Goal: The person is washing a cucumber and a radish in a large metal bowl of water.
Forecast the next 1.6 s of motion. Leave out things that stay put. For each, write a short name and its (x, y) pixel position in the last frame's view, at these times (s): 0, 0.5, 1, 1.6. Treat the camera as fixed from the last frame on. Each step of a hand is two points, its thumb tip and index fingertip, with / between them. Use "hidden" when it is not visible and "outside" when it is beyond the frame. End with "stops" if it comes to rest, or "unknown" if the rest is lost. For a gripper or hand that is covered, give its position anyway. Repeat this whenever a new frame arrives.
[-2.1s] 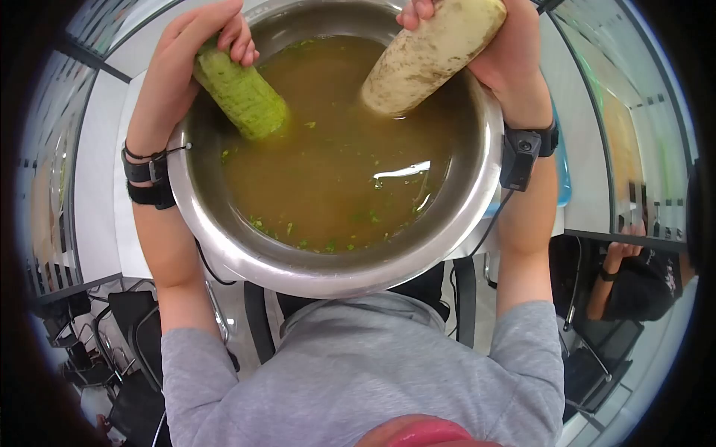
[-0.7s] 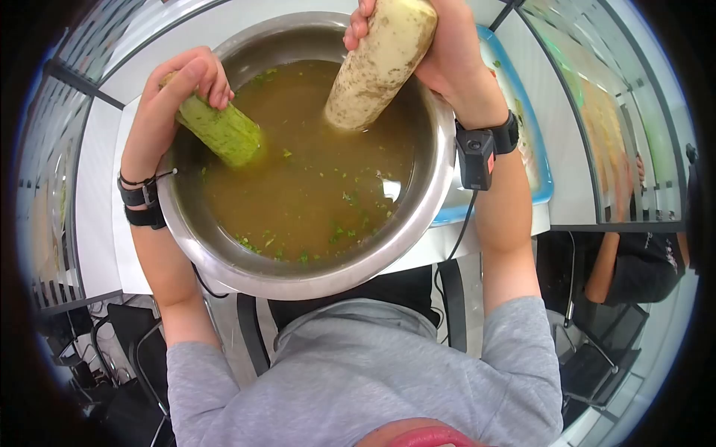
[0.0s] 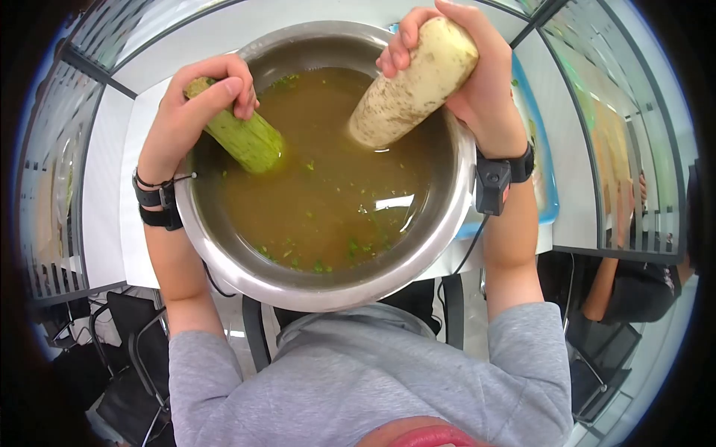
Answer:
green cucumber: (238, 127) (233, 120) (230, 110) (247, 118)
left hand: (244, 75)/(233, 101) (251, 96)/(229, 117) (257, 98)/(253, 107) (243, 64)/(232, 92)
right hand: (453, 1)/(417, 43) (456, 2)/(426, 53) (462, 8)/(437, 56) (451, 5)/(411, 47)

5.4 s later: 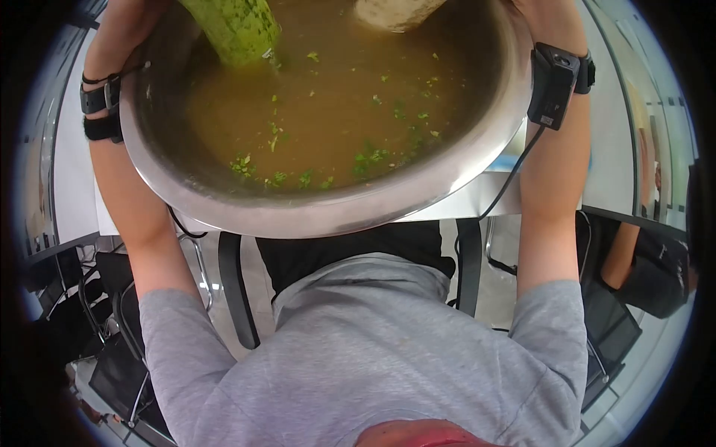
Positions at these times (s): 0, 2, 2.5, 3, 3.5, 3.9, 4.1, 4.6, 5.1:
green cucumber: (232, 20) hidden (243, 2) (240, 7) outside outside stops
white radish: (397, 11) hidden outside outside outside (613, 20) (553, 18) outside hidden

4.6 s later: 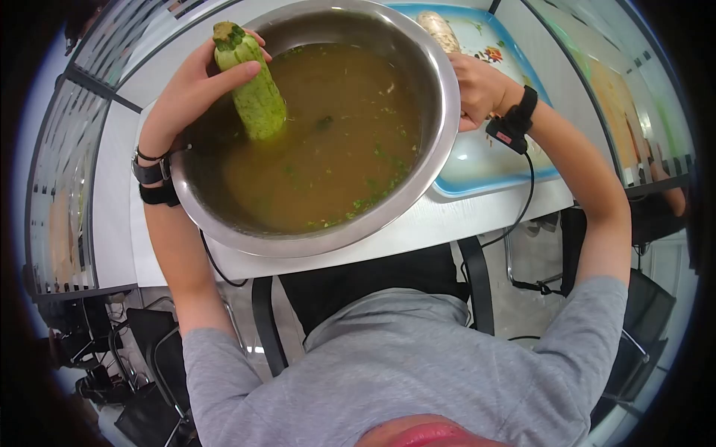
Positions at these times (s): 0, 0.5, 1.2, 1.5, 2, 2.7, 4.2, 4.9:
green cucumber: (251, 84) (251, 82) (268, 95) (289, 110) (414, 37) (514, 33) (442, 62) (442, 62)
large metal bowl: (315, 129) (315, 129) (315, 129) (315, 129) (315, 129) (315, 129) (305, 139) (292, 117)
left hand: (252, 64)/(260, 42) (252, 69)/(259, 40) (253, 102)/(255, 32) (252, 65)/(255, 41) (218, 40)/(215, 57) (206, 33)/(226, 29) (242, 241)/(175, 159) (219, 160)/(180, 112)
right hand: (446, 104)/(435, 96) (447, 75)/(446, 60) (251, 97)/(266, 55) (289, 86)/(329, 76) outside/(507, 3) (566, 41)/(558, 54) (435, 140)/(425, 63) (418, 87)/(403, 47)

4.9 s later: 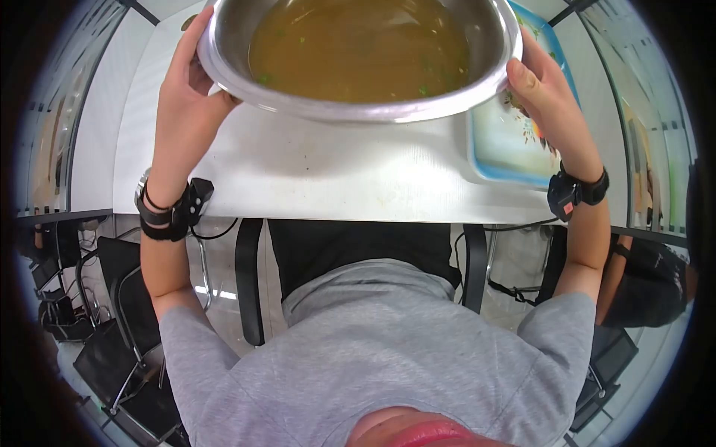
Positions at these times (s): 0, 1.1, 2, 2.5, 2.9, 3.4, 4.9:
large metal bowl: (359, 39) (360, 10) (354, 6) (354, 6) (354, 6) (354, 6) outside
left hand: (247, 70)/(217, 8) outside (219, 97)/(205, 103) (229, 167)/(218, 187) (215, 165)/(206, 188) (218, 164)/(210, 188) (221, 154)/(202, 152)
right hand: (510, 59)/(485, 19) outside (478, 108)/(485, 100) (283, 119)/(284, 102) (255, 107)/(238, 64) (368, 90)/(360, 74) outside/(418, 17)

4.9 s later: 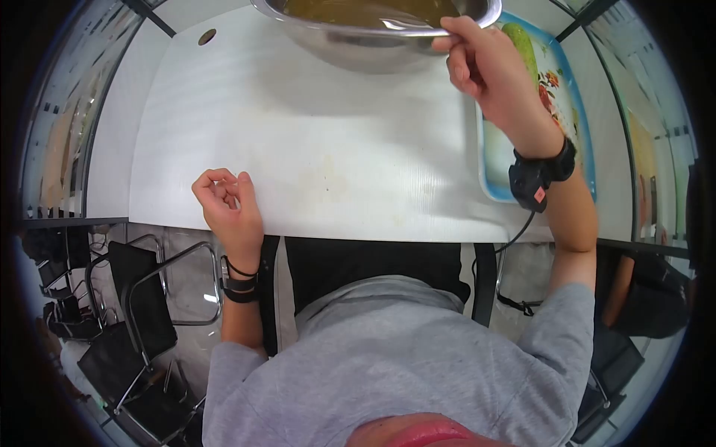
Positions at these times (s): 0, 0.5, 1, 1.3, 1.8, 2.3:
large metal bowl: (376, 20) (389, 16) (419, 47) (433, 62) (443, 65) (443, 65)
left hand: (243, 173)/(224, 170) (244, 171)/(231, 169) (245, 171)/(234, 166) (238, 186)/(232, 179) (296, 86)/(309, 73) (354, 19)/(344, 13)
right hand: (450, 21)/(435, 46) (469, 56)/(489, 98) (489, 119)/(510, 178) (497, 139)/(510, 208) (574, 73)/(562, 98) (529, 83)/(534, 76)

